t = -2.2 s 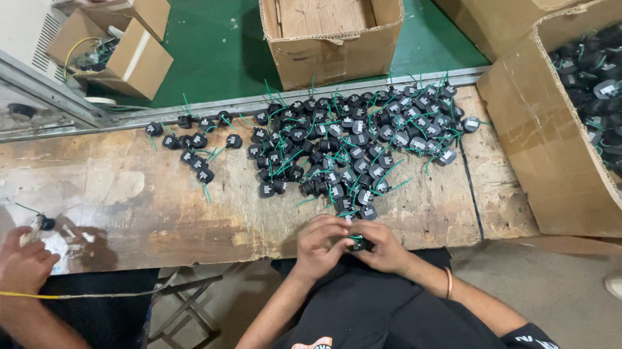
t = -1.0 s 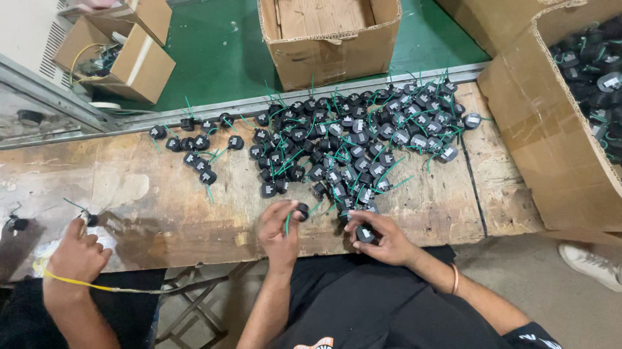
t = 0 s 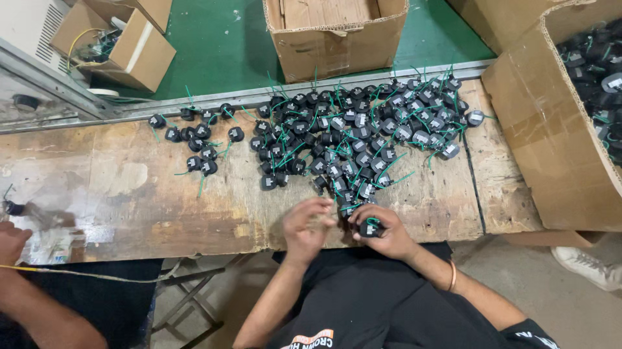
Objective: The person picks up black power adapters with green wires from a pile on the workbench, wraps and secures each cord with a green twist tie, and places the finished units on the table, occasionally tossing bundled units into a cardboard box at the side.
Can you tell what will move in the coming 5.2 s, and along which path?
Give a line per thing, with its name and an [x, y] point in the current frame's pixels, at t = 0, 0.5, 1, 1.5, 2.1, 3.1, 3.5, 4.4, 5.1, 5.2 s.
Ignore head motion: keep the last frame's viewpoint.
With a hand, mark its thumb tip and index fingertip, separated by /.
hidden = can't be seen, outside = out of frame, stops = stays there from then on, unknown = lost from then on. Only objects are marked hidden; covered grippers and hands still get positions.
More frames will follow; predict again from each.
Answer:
black adapter with green wire: [320, 183] [292, 201] [325, 216] [363, 233] [389, 229] [392, 231] hidden hidden hidden hidden
black adapter with green wire: [333, 170] [333, 170] [333, 170] [333, 170] [333, 170] [325, 179] [378, 238] [401, 207] [385, 211] [389, 210]
black adapter with green wire: [345, 198] [345, 198] [345, 198] [345, 198] [345, 198] [345, 198] [345, 202] [346, 209] [363, 225] [365, 222]
left hand: [332, 215]/[326, 209] [299, 196]/[295, 189] [365, 256]/[377, 246] [352, 242]/[351, 235] [314, 189]/[320, 182] [315, 178]/[310, 167] [358, 211]/[356, 206] [327, 206]/[338, 195] [355, 215]/[357, 210] [357, 223]/[357, 216]
right hand: [354, 236]/[358, 224] [355, 238]/[350, 235] [365, 248]/[355, 226] [352, 249]/[355, 224] [376, 245]/[381, 226] [373, 238]/[370, 224] [362, 246]/[360, 209] [404, 221]/[403, 198] [378, 230]/[376, 205] [380, 229]/[379, 207]

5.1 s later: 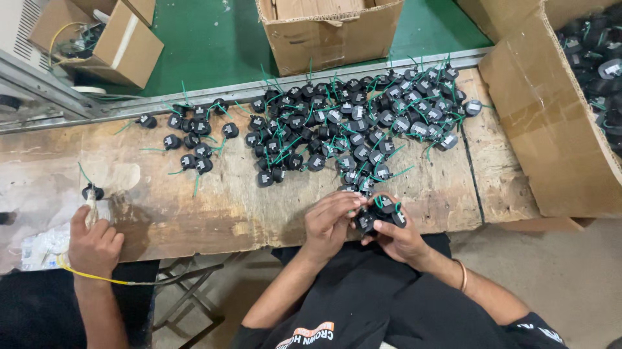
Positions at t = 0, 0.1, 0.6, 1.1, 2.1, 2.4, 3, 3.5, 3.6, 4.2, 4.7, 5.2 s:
black adapter with green wire: [367, 223] [370, 220] [371, 225] [379, 200] [376, 198] hidden hidden hidden hidden hidden hidden hidden
black adapter with green wire: [316, 162] [316, 162] [321, 177] [325, 192] [361, 217] [369, 225] hidden hidden hidden hidden hidden hidden
black adapter with green wire: hidden hidden [348, 206] [348, 206] [348, 206] [348, 206] [348, 206] [347, 205] [348, 205] [367, 229] [365, 231] [368, 234]
left hand: [355, 209]/[357, 205] [357, 217]/[357, 211] [338, 180]/[332, 163] [330, 200]/[328, 189] [358, 211]/[350, 212] [355, 214]/[351, 212] [355, 226]/[357, 193] [360, 216]/[351, 196] [362, 214]/[351, 195] [359, 217]/[360, 209] [365, 225]/[354, 220] [338, 180]/[339, 170]
right hand: [378, 224]/[375, 198] [380, 223]/[378, 200] [384, 229]/[380, 207] [393, 213]/[391, 191] [382, 220]/[390, 193] [384, 227]/[379, 198] unknown

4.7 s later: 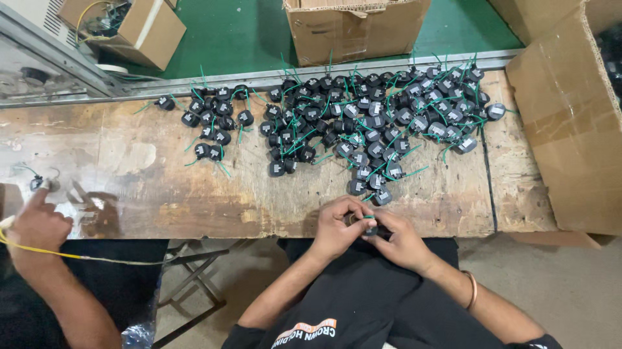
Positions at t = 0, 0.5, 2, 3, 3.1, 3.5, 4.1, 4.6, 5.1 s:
black adapter with green wire: [357, 187] [357, 187] [357, 187] [384, 238] [386, 237] [379, 241] [367, 240] [398, 238] [400, 239]
black adapter with green wire: [306, 153] [306, 153] [306, 153] [306, 153] [306, 153] [306, 153] [306, 153] [308, 155] [314, 183]
left hand: [373, 223]/[362, 217] [349, 176]/[351, 166] [322, 180]/[308, 170] [376, 225]/[377, 216] [377, 222]/[376, 214] [359, 228]/[362, 223] [362, 223]/[353, 218] [328, 178]/[320, 158] [322, 181]/[316, 174]
right hand: [367, 237]/[365, 215] [369, 238]/[364, 220] [371, 236]/[370, 217] [365, 242]/[366, 218] [366, 243]/[367, 218] [365, 250]/[363, 225] [365, 251]/[365, 226] [373, 247]/[385, 236] [372, 247]/[383, 237]

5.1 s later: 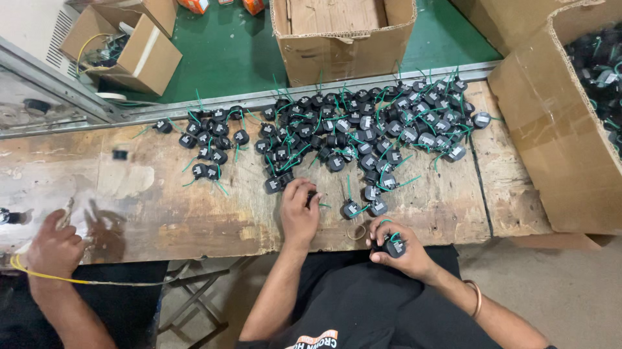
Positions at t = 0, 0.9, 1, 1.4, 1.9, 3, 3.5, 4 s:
black adapter with green wire: [394, 247] [392, 257] [394, 256] [389, 257] [403, 244] [402, 230] [405, 238] hidden
black adapter with green wire: [311, 197] [377, 254] [377, 254] [375, 254] [385, 239] [387, 221] [389, 230] hidden
black adapter with green wire: [272, 185] [272, 185] [272, 185] [272, 185] [273, 184] [370, 241] [370, 248] hidden
left hand: [318, 195]/[312, 188] [387, 239]/[394, 230] [382, 248]/[384, 240] [387, 249]/[370, 238] [279, 186]/[265, 172] [357, 243]/[361, 233] [360, 247]/[346, 229] [285, 196]/[272, 186]
right hand: [371, 259]/[381, 248] [366, 264]/[368, 245] [370, 267]/[372, 244] [369, 262]/[367, 244] [378, 255]/[368, 238] [382, 237]/[377, 219] [379, 245]/[375, 227] outside

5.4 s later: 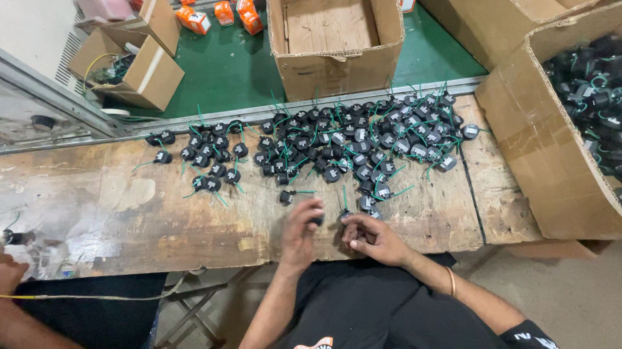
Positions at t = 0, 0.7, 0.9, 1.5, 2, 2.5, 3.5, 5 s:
black adapter with green wire: [317, 219] [353, 245] [354, 241] [354, 245] [361, 240] [366, 253] hidden hidden
black adapter with green wire: [286, 197] [286, 197] [286, 197] [286, 197] [286, 197] [278, 203] [364, 249] [365, 249]
black adapter with green wire: [282, 178] [282, 178] [282, 178] [282, 178] [282, 178] [282, 178] [282, 178] [288, 197]
left hand: [320, 220]/[324, 208] [360, 233]/[354, 228] [346, 238]/[351, 230] [357, 238]/[343, 233] [345, 244]/[341, 237] [284, 201]/[274, 192] [357, 246]/[362, 238] [297, 195]/[283, 189]
right hand: [350, 244]/[341, 221] [355, 256]/[347, 212] [356, 254]/[349, 209] [352, 253]/[344, 219] [353, 251]/[349, 219] [359, 259]/[347, 250] [357, 261]/[354, 227] [359, 253]/[349, 250]

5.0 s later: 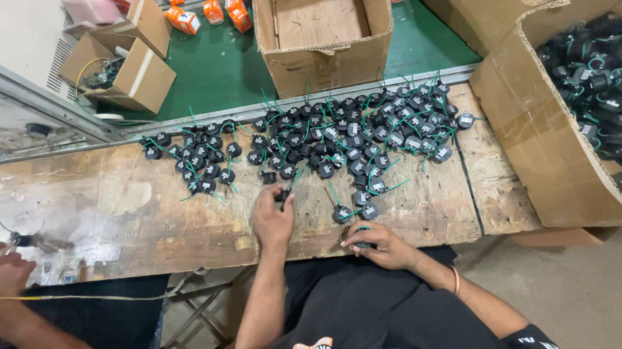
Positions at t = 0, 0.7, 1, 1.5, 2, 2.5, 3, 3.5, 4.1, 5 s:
black adapter with green wire: [283, 195] [358, 247] [361, 246] [363, 248] [374, 251] [377, 247] [381, 245] [374, 247] [398, 229] [394, 229]
black adapter with green wire: [269, 177] [269, 177] [269, 177] [269, 177] [269, 177] [280, 202] [356, 236] [353, 232] [372, 221] [369, 219]
black adapter with green wire: [288, 171] [288, 171] [288, 171] [288, 171] [288, 171] [288, 171] [288, 171] [288, 171] [289, 170] [298, 193]
left hand: [292, 193]/[278, 187] [352, 234]/[355, 230] [352, 243]/[352, 236] [358, 246]/[348, 237] [278, 189]/[258, 165] [282, 202]/[279, 200] [359, 237]/[369, 233] [355, 236]/[347, 233] [304, 194]/[296, 176] [298, 195]/[298, 190]
right hand: [356, 248]/[346, 246] [354, 261]/[347, 227] [356, 261]/[350, 235] [357, 261]/[354, 243] [356, 268]/[362, 253] [355, 262]/[353, 245] [358, 256]/[357, 231] [356, 250]/[352, 227] [384, 241]/[370, 223] [380, 241]/[365, 222]

